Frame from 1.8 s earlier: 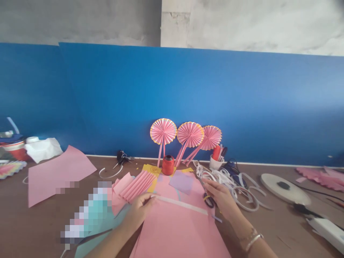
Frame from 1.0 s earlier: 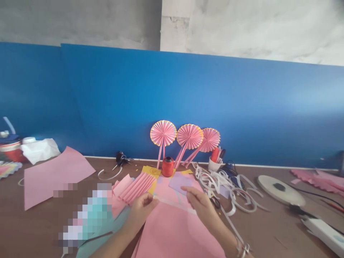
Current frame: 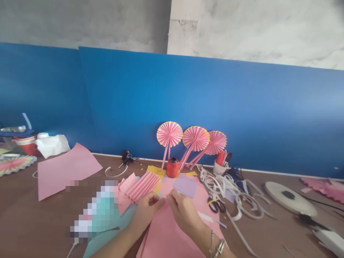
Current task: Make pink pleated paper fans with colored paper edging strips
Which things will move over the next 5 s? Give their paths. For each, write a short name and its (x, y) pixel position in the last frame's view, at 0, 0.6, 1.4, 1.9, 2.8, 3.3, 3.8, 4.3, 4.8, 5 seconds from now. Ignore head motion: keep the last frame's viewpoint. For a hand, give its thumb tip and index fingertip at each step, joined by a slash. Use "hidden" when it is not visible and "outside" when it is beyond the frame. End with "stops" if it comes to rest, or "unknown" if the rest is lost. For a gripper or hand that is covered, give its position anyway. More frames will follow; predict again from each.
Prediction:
pink paper sheet with taped edge: (176, 234) (179, 232) (179, 233) (180, 232) (182, 239) (180, 237) (179, 236) (181, 221) (176, 223) (178, 228)
white tape backing strip: (204, 216) (201, 212) (202, 211) (203, 209) (206, 213) (207, 216) (207, 218) (186, 183) (243, 176) hidden
left hand: (164, 199)/(158, 205) (165, 202)/(166, 205) (163, 202)/(165, 206) (162, 204)/(165, 208) (163, 206)/(166, 210) (161, 203)/(164, 206) (163, 201)/(164, 206) (156, 194)/(156, 198) (155, 190)/(154, 190) (157, 193)/(158, 194)
right hand: (170, 195)/(170, 206) (167, 201)/(164, 206) (169, 200)/(164, 206) (169, 203)/(165, 208) (170, 206)/(166, 209) (175, 199)/(170, 201) (171, 200)/(169, 210) (198, 180)/(195, 182) (248, 175)/(246, 175) (214, 183)/(218, 192)

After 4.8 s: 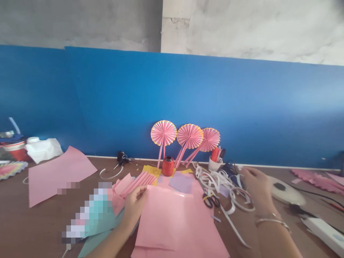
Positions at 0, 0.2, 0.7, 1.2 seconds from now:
pink paper sheet with taped edge: (171, 221) (173, 225) (172, 231) (172, 233)
left hand: (150, 189)/(150, 189) (152, 192)/(153, 193) (156, 202)/(160, 200) (158, 203)/(163, 203)
right hand: (240, 169)/(239, 169) (209, 179)/(213, 188) (175, 187)/(174, 181) (163, 198)/(166, 185)

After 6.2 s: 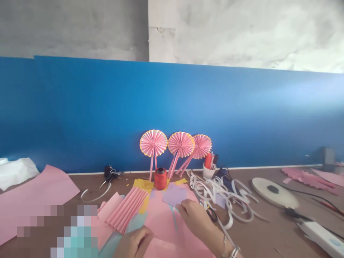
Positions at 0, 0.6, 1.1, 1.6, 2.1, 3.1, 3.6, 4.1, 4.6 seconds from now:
pink paper sheet with taped edge: (169, 250) (171, 253) (168, 252) (162, 248) (162, 248) hidden hidden hidden hidden
yellow paper square: (144, 204) (144, 204) (144, 204) (144, 204) (142, 207) (148, 198) (152, 199) (149, 206) (150, 204)
left hand: (151, 234)/(151, 245) (151, 236)/(152, 244) (149, 235)/(152, 240) (149, 234)/(150, 235) (151, 240)/(147, 225) (148, 231)/(149, 237) (142, 226)/(144, 212) (141, 225)/(144, 219) (144, 232)/(150, 216)
right hand: (180, 205)/(182, 217) (189, 204)/(191, 214) (169, 206)/(168, 209) (150, 202)/(149, 204) (148, 211)/(149, 212) (166, 201)/(161, 205) (161, 217)/(158, 217) (161, 215)/(157, 214) (200, 192)/(191, 191)

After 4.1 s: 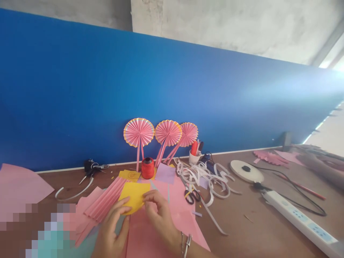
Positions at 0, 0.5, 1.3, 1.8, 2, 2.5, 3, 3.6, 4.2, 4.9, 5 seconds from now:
yellow paper square: (134, 197) (136, 195) (132, 196) (134, 200) (135, 198) (135, 196) (135, 202) (120, 186) (129, 177) stops
black and yellow scissors: (191, 194) (191, 194) (191, 194) (187, 190) (185, 188) (190, 183) (185, 181) (158, 198) (154, 197) stops
left hand: (127, 216)/(130, 210) (130, 222)/(137, 205) (128, 218)/(134, 204) (128, 215)/(134, 209) (128, 215)/(132, 206) (125, 214)/(131, 205) (123, 205)/(119, 196) (119, 193)/(119, 189) (128, 184)/(127, 177) stops
right hand: (148, 204)/(143, 203) (185, 178)/(177, 177) (178, 183)/(172, 182) unknown

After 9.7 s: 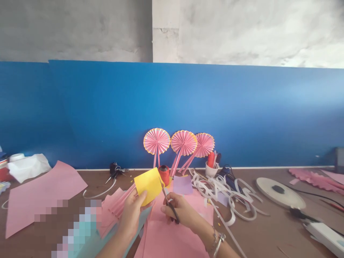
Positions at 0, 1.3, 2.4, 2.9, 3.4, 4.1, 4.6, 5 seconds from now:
yellow paper square: (148, 186) (142, 183) (154, 191) (154, 191) (154, 191) (154, 191) (155, 192) (157, 194)
left hand: (149, 190)/(149, 185) (143, 187)/(142, 181) (153, 194)/(154, 189) (154, 195)/(154, 189) (153, 194)/(155, 189) (154, 195)/(155, 189) (154, 195)/(155, 189) (157, 197)/(157, 193)
right hand: (161, 209)/(165, 206) (168, 213)/(166, 210) (169, 208)/(168, 205) (167, 209)/(167, 204) (166, 207)/(168, 205) (167, 207)/(169, 206) (167, 207)/(170, 206) (165, 205)/(169, 203)

